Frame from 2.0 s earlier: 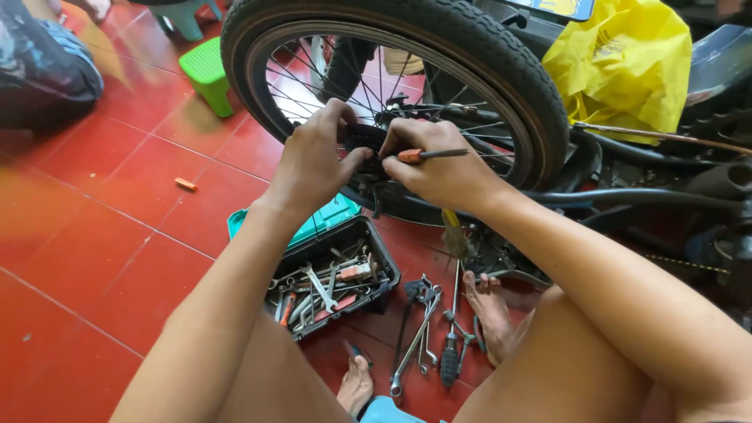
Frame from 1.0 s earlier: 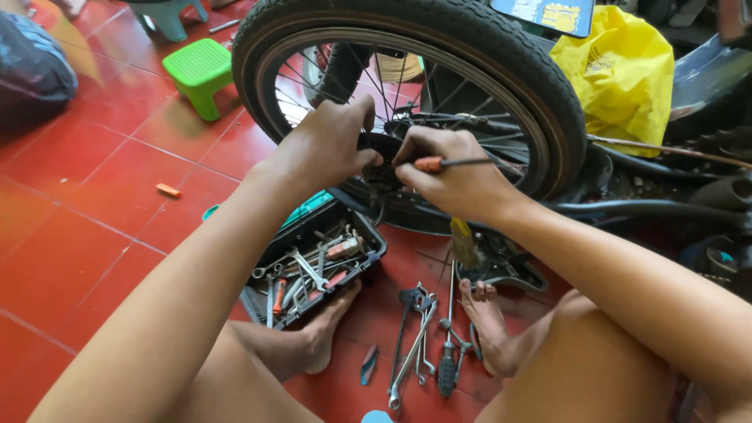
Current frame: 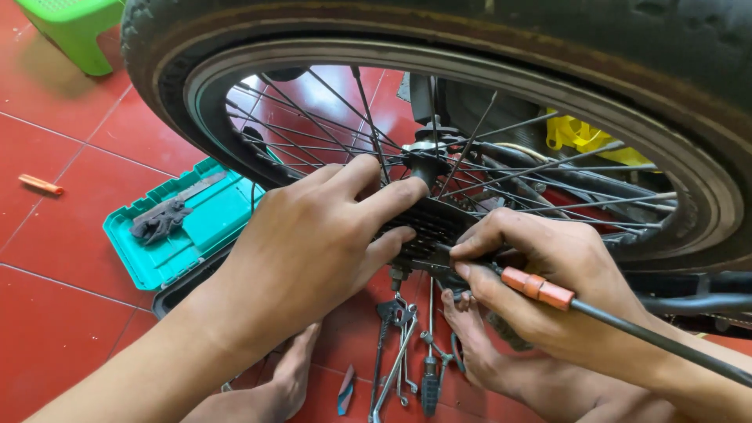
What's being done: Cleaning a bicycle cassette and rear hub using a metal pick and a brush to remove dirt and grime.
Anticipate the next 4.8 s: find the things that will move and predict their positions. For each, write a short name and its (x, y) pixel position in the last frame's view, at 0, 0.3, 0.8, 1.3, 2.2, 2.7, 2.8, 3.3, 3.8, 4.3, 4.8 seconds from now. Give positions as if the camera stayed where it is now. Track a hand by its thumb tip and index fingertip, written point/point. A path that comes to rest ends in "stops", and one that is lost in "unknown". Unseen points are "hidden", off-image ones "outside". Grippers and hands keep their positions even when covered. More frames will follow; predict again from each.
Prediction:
metal pick with orange grip: (557, 296) (549, 302) (549, 297) (554, 304) (548, 313) (548, 298) (547, 295) (546, 300) (544, 308) (543, 306) (554, 299)
black bicycle cassette: (425, 229) (423, 229) (418, 227) (417, 227) stops
left hand: (406, 235)/(415, 189) (405, 232)/(416, 187) (391, 237)/(400, 176) (395, 233)/(393, 186) (391, 233)/(390, 188) (390, 232)/(392, 184) (390, 230)/(390, 185) (391, 231)/(391, 185) (376, 230)/(385, 189) stops
right hand: (467, 272)/(461, 261) (467, 277)/(459, 261) (460, 271)/(453, 258) (469, 274)/(463, 264) (467, 278)/(452, 267) (455, 275)/(444, 263) (454, 274)/(444, 263) (455, 271)/(447, 257) (455, 275)/(452, 261) (458, 274)/(450, 262) (467, 275)/(464, 269)

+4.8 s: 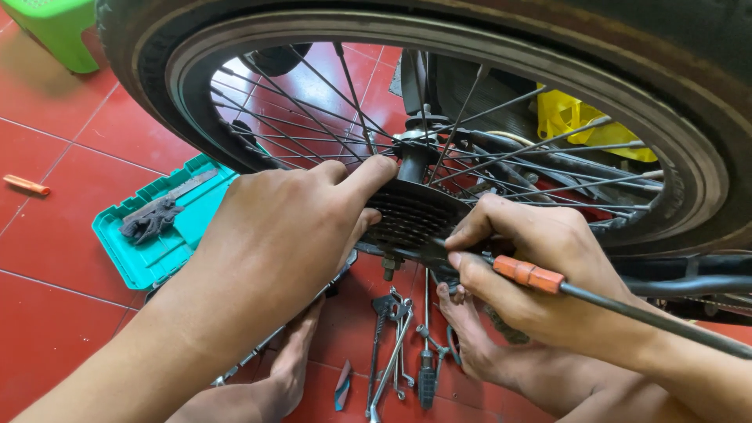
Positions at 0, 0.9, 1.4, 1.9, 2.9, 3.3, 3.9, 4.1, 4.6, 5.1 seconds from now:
metal pick with orange grip: (549, 282) (537, 281) (538, 278) (547, 281) (551, 293) (547, 286) (554, 289) (545, 288) (571, 313) (547, 306)
left hand: (369, 218)/(377, 173) (389, 218)/(397, 188) (385, 215)/(397, 188) (381, 215)/(395, 186) (372, 220)/(389, 174) (378, 213)/(387, 187) (377, 214)/(383, 185) (379, 219)/(383, 186) (362, 199)/(386, 178) (405, 219)/(380, 184)
right hand: (462, 261)/(459, 256) (452, 259)/(440, 243) (448, 258)/(437, 241) (458, 255)/(451, 248) (465, 261)/(452, 251) (463, 257)/(447, 245) (462, 258)/(451, 251) (463, 265)/(449, 251) (473, 289)/(465, 263) (466, 281)/(452, 251)

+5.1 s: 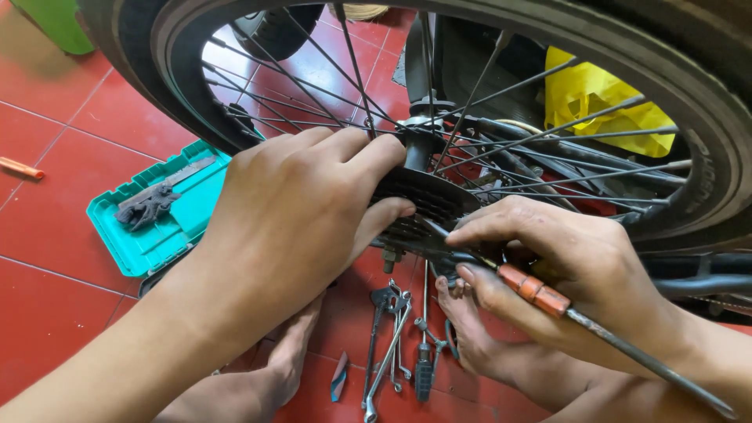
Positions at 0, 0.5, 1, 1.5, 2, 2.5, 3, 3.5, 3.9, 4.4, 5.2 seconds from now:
metal pick with orange grip: (555, 303) (539, 299) (556, 286) (560, 284) (567, 288) (555, 288) stops
left hand: (405, 209)/(379, 171) (411, 205)/(376, 174) (395, 202)/(375, 174) (393, 202)/(383, 165) (386, 196)/(385, 157) (376, 196)/(385, 158) (383, 215)/(382, 157) (393, 218)/(381, 159) (385, 215)/(380, 159) (384, 215)/(381, 158) (362, 205)/(381, 153)
right hand: (468, 275)/(454, 243) (461, 277)/(441, 248) (468, 257)/(460, 254) (480, 264)/(463, 250) (483, 264)/(466, 251) (476, 265)/(472, 257) (479, 265)/(460, 249) (478, 269)/(467, 255) (476, 265)/(462, 251) (481, 266)/(476, 258) (472, 267)/(466, 255)

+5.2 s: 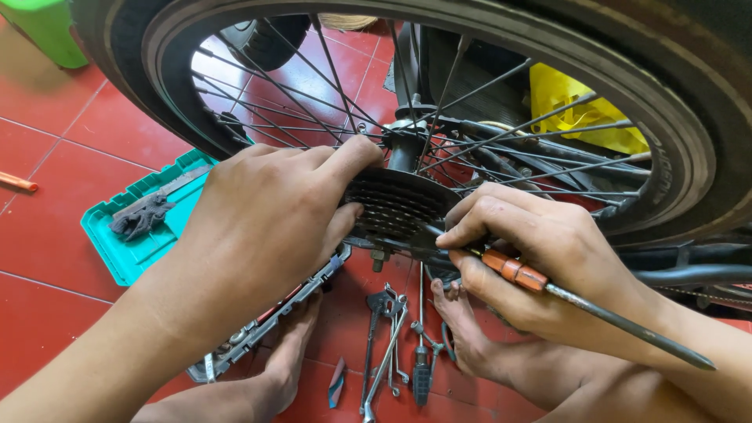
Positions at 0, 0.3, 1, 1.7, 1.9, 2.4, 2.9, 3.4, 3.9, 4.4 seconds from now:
left hand: (350, 206)/(367, 155) (387, 223)/(368, 161) (384, 225)/(369, 163) (376, 223)/(368, 163) (370, 222)/(370, 163) (364, 215)/(369, 160) (365, 219)/(370, 160) (376, 217)/(368, 163) (354, 215)/(367, 161) (387, 225)/(370, 162)

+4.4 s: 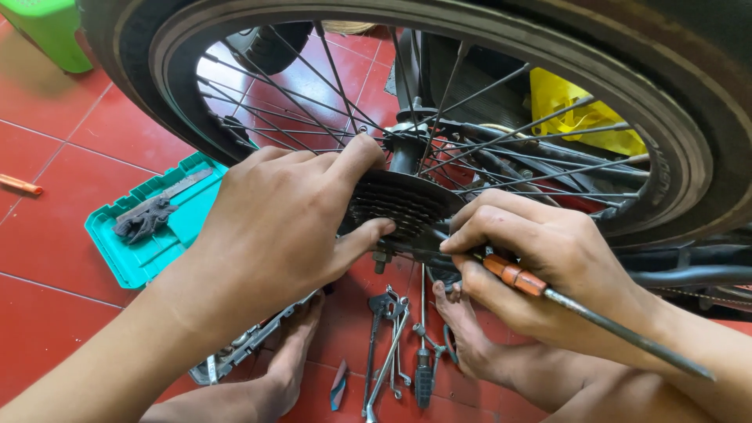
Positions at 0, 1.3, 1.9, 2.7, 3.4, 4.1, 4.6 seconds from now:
left hand: (389, 228)/(372, 165) (380, 227)/(372, 165) (354, 200)/(370, 159) (352, 203)/(368, 158) (374, 219)/(368, 163) (368, 221)/(367, 165) (387, 230)/(369, 165)

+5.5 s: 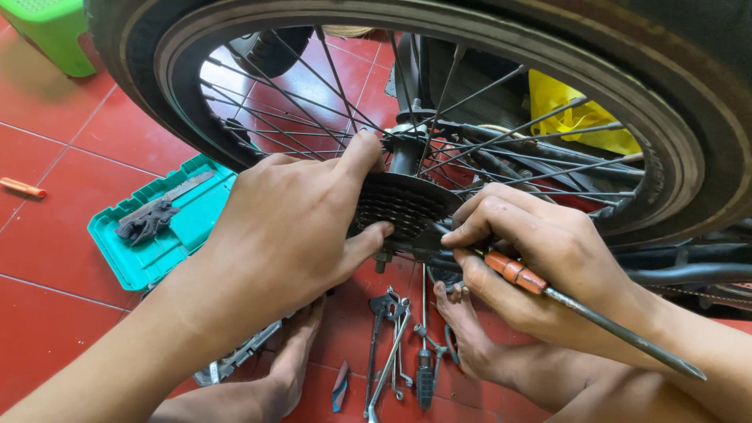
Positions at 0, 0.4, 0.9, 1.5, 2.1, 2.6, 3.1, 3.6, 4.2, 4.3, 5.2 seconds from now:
metal pick with orange grip: (533, 283) (533, 281) (534, 280) (536, 280) (538, 279) (538, 278) (535, 279) (537, 278) (536, 265) (543, 263) (543, 217)
left hand: (385, 232)/(369, 166) (346, 213)/(359, 170) (379, 230)/(360, 169) (388, 230)/(364, 166) (359, 219)/(363, 170) (401, 227)/(367, 168) (364, 216)/(362, 169) (391, 235)/(367, 159) (380, 226)/(365, 163) (376, 226)/(365, 162) (355, 217)/(346, 168)
right hand: (464, 258)/(455, 247) (466, 258)/(458, 246) (462, 255)/(455, 246) (465, 256)/(458, 246) (465, 254)/(456, 245) (467, 255)/(456, 244) (466, 254)/(458, 244) (467, 254)/(459, 244) (474, 248)/(460, 236) (472, 243)/(461, 232) (503, 237)/(497, 223)

